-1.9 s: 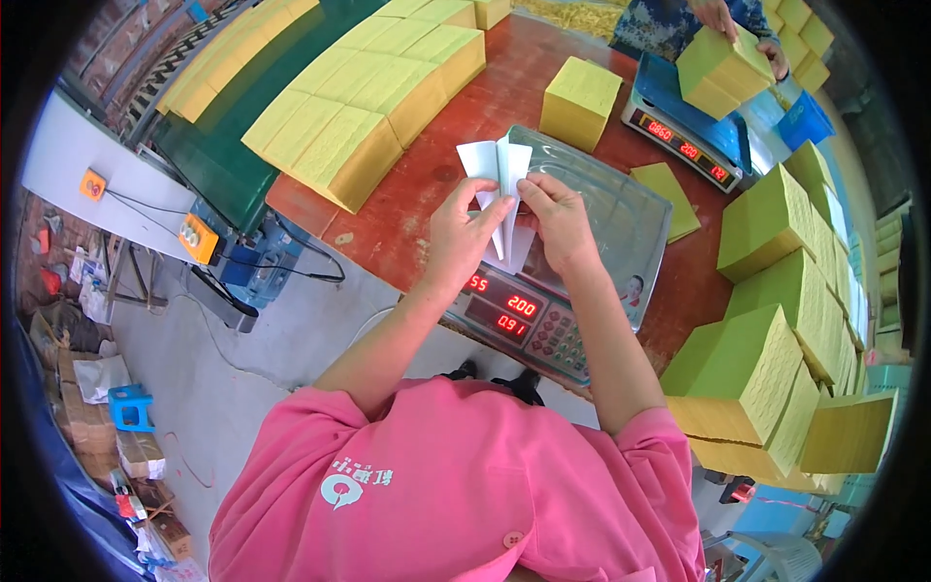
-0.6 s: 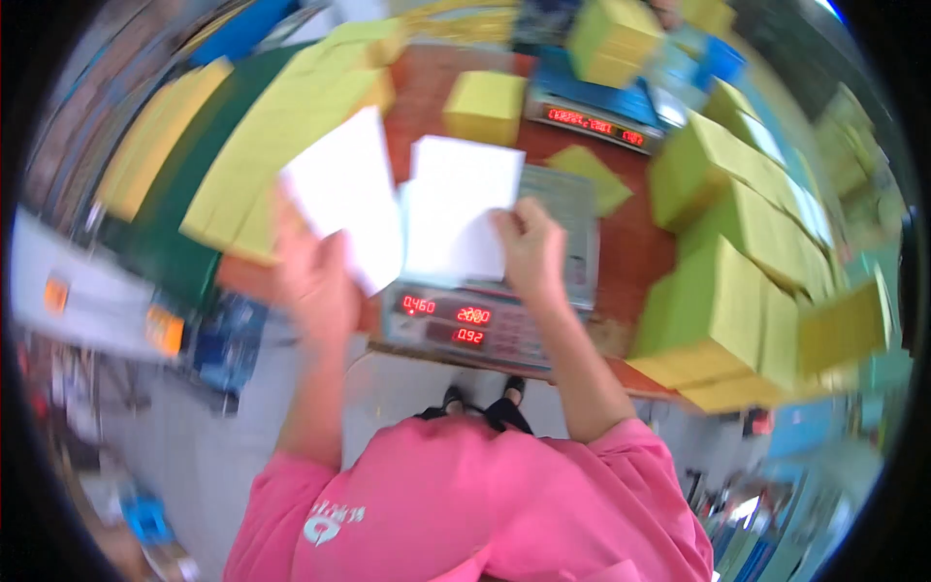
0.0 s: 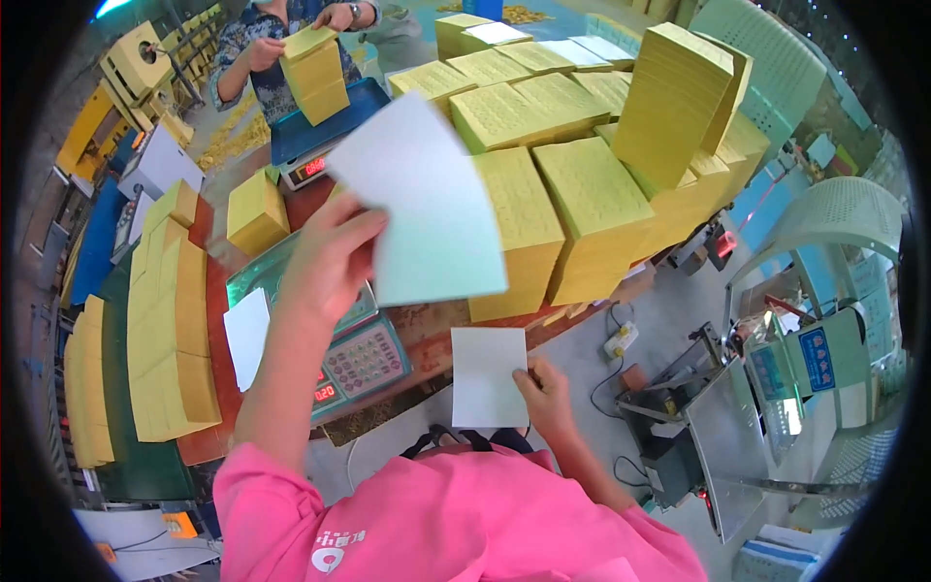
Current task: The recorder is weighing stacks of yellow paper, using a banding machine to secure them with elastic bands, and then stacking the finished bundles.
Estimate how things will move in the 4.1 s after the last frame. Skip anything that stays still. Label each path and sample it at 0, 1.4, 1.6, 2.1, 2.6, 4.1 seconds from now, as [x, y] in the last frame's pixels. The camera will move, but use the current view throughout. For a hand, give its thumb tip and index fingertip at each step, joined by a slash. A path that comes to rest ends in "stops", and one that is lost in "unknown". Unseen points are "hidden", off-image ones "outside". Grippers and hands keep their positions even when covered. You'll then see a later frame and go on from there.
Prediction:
stack of yellow paper: [516, 233] [490, 257] [476, 267] [475, 302] [489, 368] [697, 456]
white paper sheet: [422, 204] [489, 198] [489, 200] [500, 287] [460, 350] hidden
white paper sheet: [489, 377] [535, 373] [520, 340] [536, 362] [552, 435] [727, 494]
left hand: [385, 211]/[389, 197] [476, 167]/[471, 138] [485, 181]/[479, 166] [493, 268]/[499, 240] [475, 343]/[483, 301] [722, 416]/[716, 420]
right hand: [515, 374]/[518, 377] [563, 358]/[558, 352] [552, 328]/[547, 319] [549, 355]/[538, 340] [575, 426]/[564, 409] [731, 492]/[728, 484]

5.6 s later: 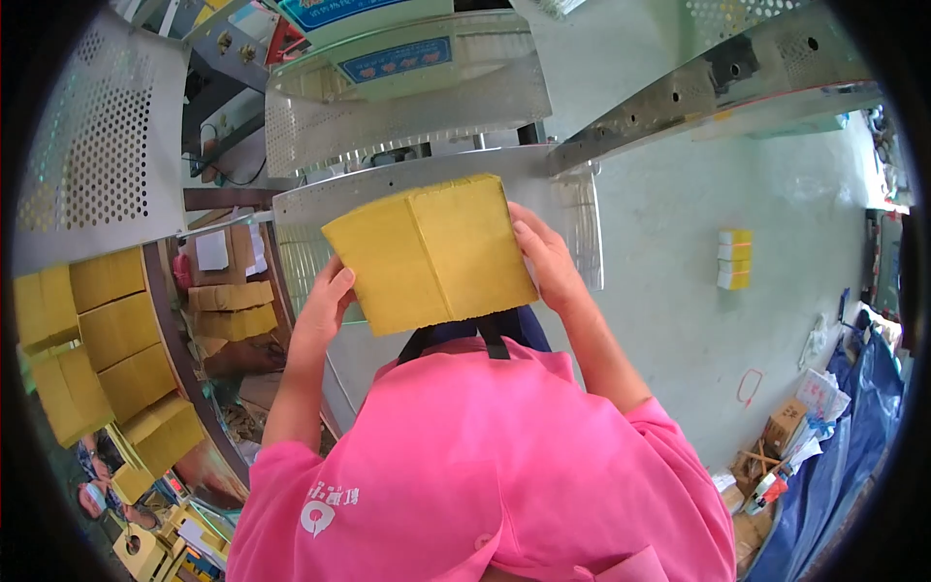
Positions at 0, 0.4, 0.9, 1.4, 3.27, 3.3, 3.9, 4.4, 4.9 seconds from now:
stack of yellow paper: [431, 255] [449, 178] [486, 161] [452, 166] [439, 231] stops
white paper sheet: hidden hidden hidden hidden [532, 203] [528, 202] [529, 224] hidden hidden
left hand: [348, 268]/[359, 248] [402, 250]/[385, 208] [445, 224]/[423, 186] [445, 225]/[412, 174] [370, 230]/[371, 227] [371, 230]/[371, 226] [347, 226]/[361, 227] [350, 239]/[363, 231] [357, 234]/[370, 205]
right hand: [519, 223]/[503, 208] [543, 178]/[534, 155] [568, 207]/[569, 160] [458, 148]/[461, 68] [546, 218]/[537, 208] [547, 218]/[539, 209] [533, 205]/[521, 195] [532, 217]/[523, 200] [536, 208]/[523, 180]

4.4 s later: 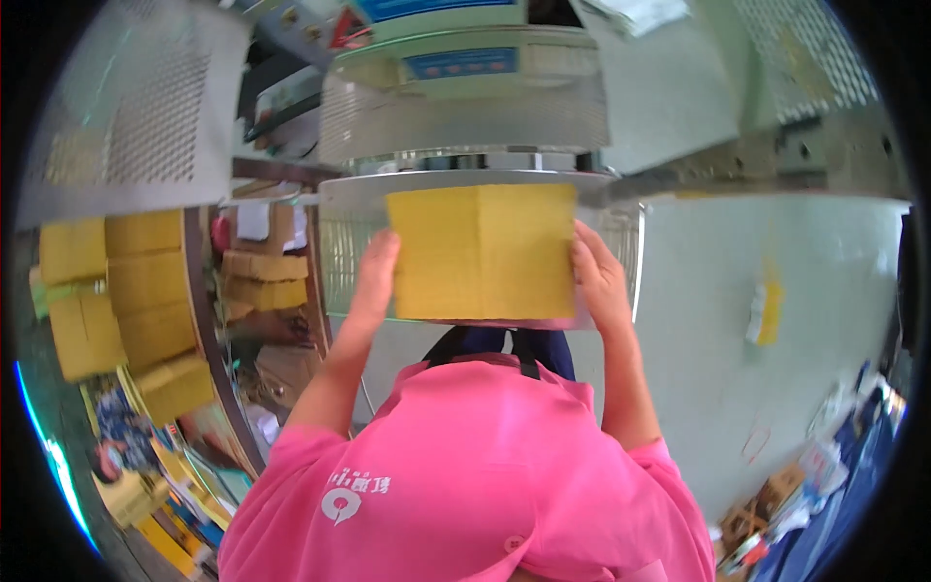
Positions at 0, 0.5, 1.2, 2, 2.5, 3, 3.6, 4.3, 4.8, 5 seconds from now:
stack of yellow paper: [482, 252] [486, 249] [503, 166] [515, 162] [519, 160] [509, 166] [481, 241] [482, 255] [499, 281] [546, 348]
left hand: [391, 239]/[405, 232] [399, 236]/[416, 208] [418, 152]/[430, 128] [449, 157]/[456, 137] [452, 153]/[466, 141] [436, 165]/[452, 152] [398, 241]/[402, 226] [403, 246]/[409, 237] [421, 255]/[449, 260] [478, 296]/[498, 301]
right hand: [574, 247]/[569, 227] [579, 239]/[571, 207] [606, 166]/[592, 142] [603, 163]/[584, 138] [601, 161]/[582, 147] [596, 166]/[567, 151] [570, 231]/[569, 216] [573, 258]/[569, 252] [577, 286]/[574, 276] [608, 358]/[605, 343]

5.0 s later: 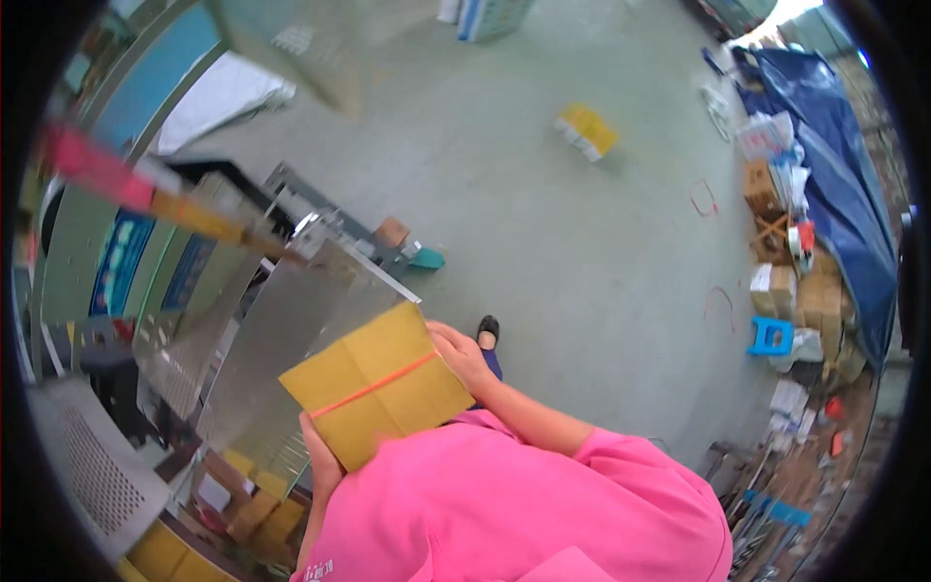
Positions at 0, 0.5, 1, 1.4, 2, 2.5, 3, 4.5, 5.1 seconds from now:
stack of yellow paper: [378, 386] [610, 288] [654, 187] [645, 149] [625, 171] [613, 171] [615, 165] hidden hidden
left hand: [304, 405]/[325, 392] [576, 249]/[577, 252] [623, 133]/[632, 152] [630, 127]/[621, 143] [618, 166]/[612, 177] [608, 170]/[598, 177] [568, 169]/[549, 175] [583, 468]/[577, 469] outside
right hand: [435, 337]/[425, 330] [637, 295]/[626, 288] [678, 198]/[668, 195] [664, 154]/[654, 157] [630, 159]/[625, 166] [632, 162]/[631, 166] [643, 188]/[642, 191] [524, 342]/[517, 343] [384, 507]/[386, 501]

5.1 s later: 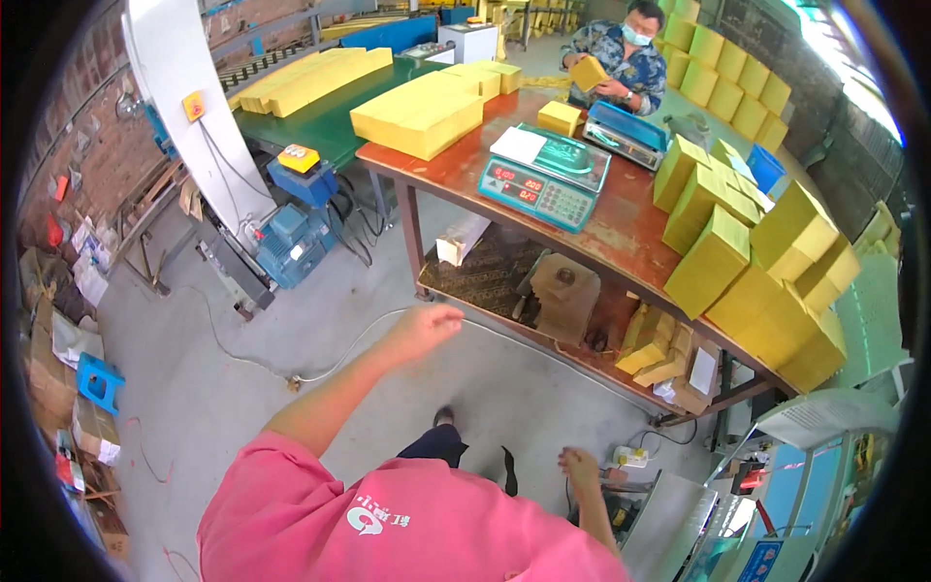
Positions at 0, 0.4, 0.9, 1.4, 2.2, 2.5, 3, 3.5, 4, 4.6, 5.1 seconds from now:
white paper sheet: hidden hidden hidden [527, 139] [526, 137] [526, 134] [524, 138] [523, 138] [522, 138] [502, 154] [564, 162]
white paper sheet: hidden hidden hidden hidden [532, 139] [532, 139] [533, 136] [531, 136] [531, 134] [534, 141] [600, 199]
left hand: [457, 327]/[460, 317] [522, 159]/[510, 142] [528, 164]/[517, 148] [510, 152]/[510, 150] [525, 143]/[521, 150] [526, 138]/[522, 147] [527, 142]/[523, 150] [529, 141]/[523, 149] [528, 140]/[525, 149] [506, 144]/[512, 148] [543, 151]/[557, 147]
right hand: [565, 454]/[559, 453] [517, 324]/[512, 321] [531, 238]/[524, 235] [532, 177]/[536, 163] [532, 169]/[530, 150] [530, 168]/[525, 149] [532, 145]/[532, 150] [529, 145]/[525, 150] [529, 145]/[526, 151] [518, 150]/[523, 154] [605, 212]/[612, 222]

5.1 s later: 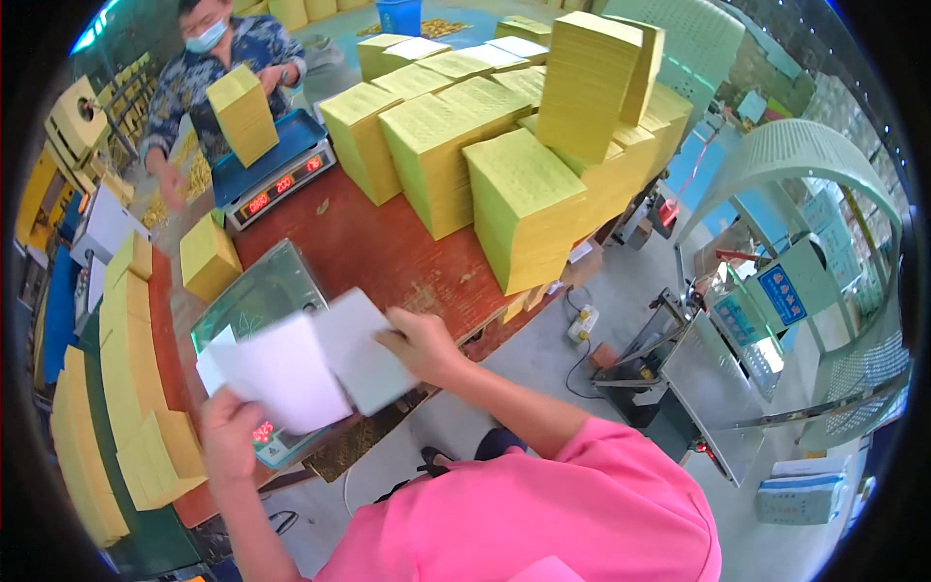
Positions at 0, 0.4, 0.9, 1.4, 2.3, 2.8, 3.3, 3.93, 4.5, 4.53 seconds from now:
stack of yellow paper: [524, 208] [524, 208] [524, 208] [524, 208] [539, 284] [716, 386] [717, 413] [720, 419] stops
white paper sheet: [284, 374] [501, 155] [494, 180] [502, 181] [516, 262] hidden hidden hidden hidden hidden
white paper sheet: [364, 349] [536, 357] [553, 340] [555, 341] [591, 361] [741, 452] [756, 450] [741, 445] stops
left hand: [259, 403]/[257, 373] [477, 173]/[472, 158] [463, 184]/[462, 173] [484, 185]/[469, 188] [517, 246]/[509, 221] [680, 350]/[680, 333] [681, 385]/[680, 374] [713, 388]/[705, 376] stops
right hand: [379, 336]/[397, 332] [544, 354]/[556, 358] [556, 338]/[567, 340] [563, 342]/[565, 344] [586, 352]/[573, 338] [740, 446]/[736, 432] [746, 453]/[743, 447] [728, 447]/[735, 432] stops

